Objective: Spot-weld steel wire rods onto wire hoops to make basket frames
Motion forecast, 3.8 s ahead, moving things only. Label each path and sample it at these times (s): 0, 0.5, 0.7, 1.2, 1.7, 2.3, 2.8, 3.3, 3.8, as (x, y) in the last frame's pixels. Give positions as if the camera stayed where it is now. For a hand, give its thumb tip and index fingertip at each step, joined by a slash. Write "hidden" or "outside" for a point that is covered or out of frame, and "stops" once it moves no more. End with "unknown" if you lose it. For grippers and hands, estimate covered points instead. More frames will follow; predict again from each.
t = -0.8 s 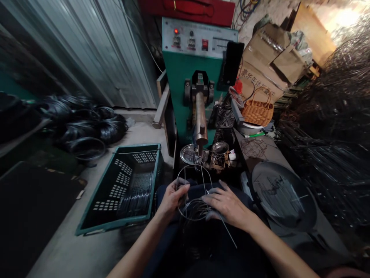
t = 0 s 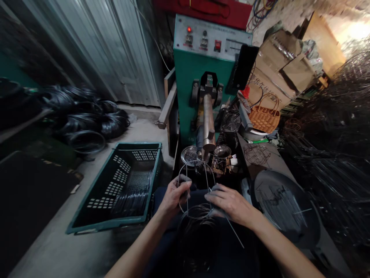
wire hoop with attached rods: (197, 190) (196, 176) (193, 157) (191, 149) (181, 168) hidden hidden hidden hidden
steel wire hoop: hidden hidden hidden hidden hidden hidden (195, 241) (200, 213) (220, 200)
straight steel wire rod: hidden hidden hidden hidden hidden (268, 199) (263, 219) (209, 216) (210, 196)
left hand: (192, 181)/(188, 183) (191, 171)/(187, 172) (190, 154)/(185, 155) (188, 145)/(185, 147) (181, 161)/(178, 162) (190, 240)/(182, 241) (175, 248)/(177, 240) (186, 219)/(186, 203) (207, 204)/(206, 189)
right hand: (211, 215)/(205, 199) (211, 196)/(207, 178) (212, 155)/(214, 155) (202, 148)/(205, 144) (229, 180)/(230, 178) (248, 204)/(248, 200) (254, 217)/(255, 208) (211, 267)/(208, 229) (213, 233)/(205, 210)

